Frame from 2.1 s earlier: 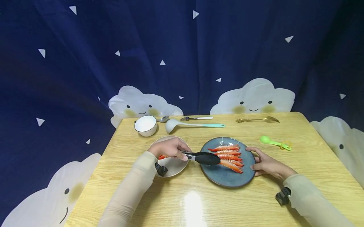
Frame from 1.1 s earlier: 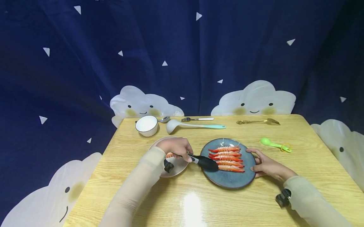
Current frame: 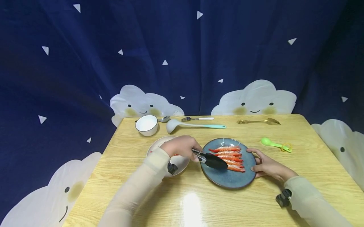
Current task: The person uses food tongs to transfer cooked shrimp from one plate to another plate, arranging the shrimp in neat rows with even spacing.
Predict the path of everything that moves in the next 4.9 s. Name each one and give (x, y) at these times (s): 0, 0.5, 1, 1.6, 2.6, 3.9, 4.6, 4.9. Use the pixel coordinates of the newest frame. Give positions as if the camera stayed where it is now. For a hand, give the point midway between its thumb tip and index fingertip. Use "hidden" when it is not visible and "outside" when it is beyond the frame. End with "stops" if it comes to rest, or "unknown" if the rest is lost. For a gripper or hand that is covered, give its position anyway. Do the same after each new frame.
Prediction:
black and steel food tongs: (206, 158) (207, 159) (197, 151) (160, 148) (150, 155) (148, 157) (175, 154) (193, 157)
red and white cooked shrimp: (170, 156) (170, 156) (170, 156) (170, 156) (174, 158) (174, 154) (203, 161) (220, 168)
left hand: (201, 157) (203, 157) (192, 151) (157, 150) (146, 157) (144, 158) (169, 154) (186, 155)

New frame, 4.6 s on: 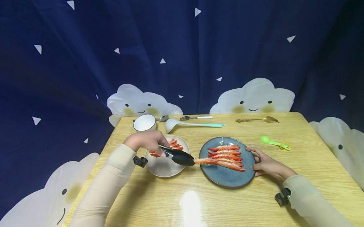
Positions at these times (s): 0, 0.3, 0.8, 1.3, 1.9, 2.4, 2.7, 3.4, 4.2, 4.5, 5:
black and steel food tongs: (173, 154) (192, 157) (201, 158) (201, 152) (205, 152) (206, 154) (203, 152) (156, 143) (148, 151) (145, 154) (143, 159)
red and white cooked shrimp: (202, 161) (219, 168) (228, 170) stops
red and white cooked shrimp: (175, 148) (175, 148) (175, 148) (175, 148) (175, 148) (175, 148) (175, 148) (175, 148) (175, 148) (170, 153) (169, 154)
left hand: (168, 154) (185, 155) (197, 154) (196, 150) (200, 151) (202, 153) (198, 151) (152, 145) (143, 154) (141, 156) (139, 160)

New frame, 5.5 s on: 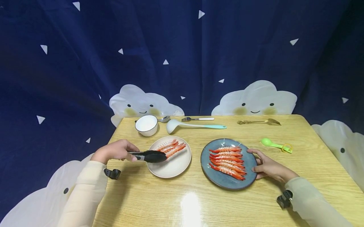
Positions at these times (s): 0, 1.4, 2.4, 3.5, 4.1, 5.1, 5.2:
black and steel food tongs: (144, 156) (199, 160) (208, 159) (189, 150) (150, 148) (148, 156) (149, 156)
red and white cooked shrimp: (173, 151) (227, 176) stops
left hand: (140, 157) (193, 156) (203, 155) (183, 149) (146, 152) (144, 159) (145, 159)

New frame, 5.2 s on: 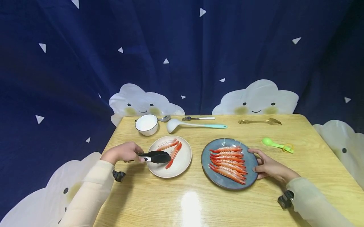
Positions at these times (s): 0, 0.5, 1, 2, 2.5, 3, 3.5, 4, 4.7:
black and steel food tongs: (150, 156) (152, 156) (150, 154) (191, 160) (198, 160) (199, 156) (200, 159) (200, 157) (205, 159)
red and white cooked shrimp: (173, 155) (176, 156) (176, 155) (222, 172) (228, 176) stops
left hand: (146, 159) (148, 160) (145, 156) (184, 158) (193, 157) (193, 154) (194, 155) (195, 153) (199, 155)

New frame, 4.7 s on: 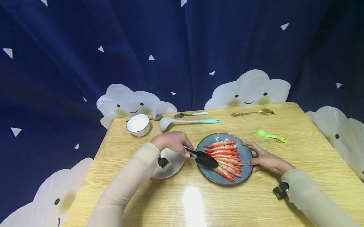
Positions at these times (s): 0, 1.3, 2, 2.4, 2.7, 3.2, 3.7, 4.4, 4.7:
black and steel food tongs: (198, 157) (204, 153) (175, 137) (147, 141) (140, 147) (137, 152) (137, 153) (155, 154) (171, 158)
red and white cooked shrimp: (150, 153) (150, 153) (150, 153) (150, 153) (150, 153) (154, 153) (157, 154) (179, 155) (201, 166)
left hand: (192, 154) (201, 151) (171, 138) (143, 145) (135, 151) (133, 155) (133, 154) (148, 154) (165, 156)

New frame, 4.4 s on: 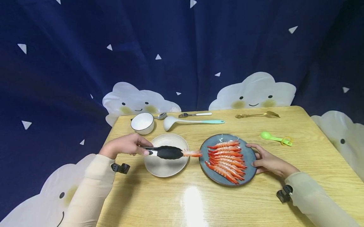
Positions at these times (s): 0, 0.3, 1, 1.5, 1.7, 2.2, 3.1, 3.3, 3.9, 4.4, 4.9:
black and steel food tongs: (159, 152) (176, 156) (191, 158) (194, 152) (195, 148) (197, 152) (209, 154) (205, 160) (186, 140) (129, 141) (117, 146)
red and white cooked shrimp: (187, 153) (207, 166) (218, 176) (219, 173) (218, 170) (218, 171) (217, 173) (219, 176) (217, 172) stops
left hand: (153, 152) (170, 155) (187, 154) (190, 148) (190, 145) (192, 149) (202, 152) (199, 155) (180, 141) (125, 145) (117, 148)

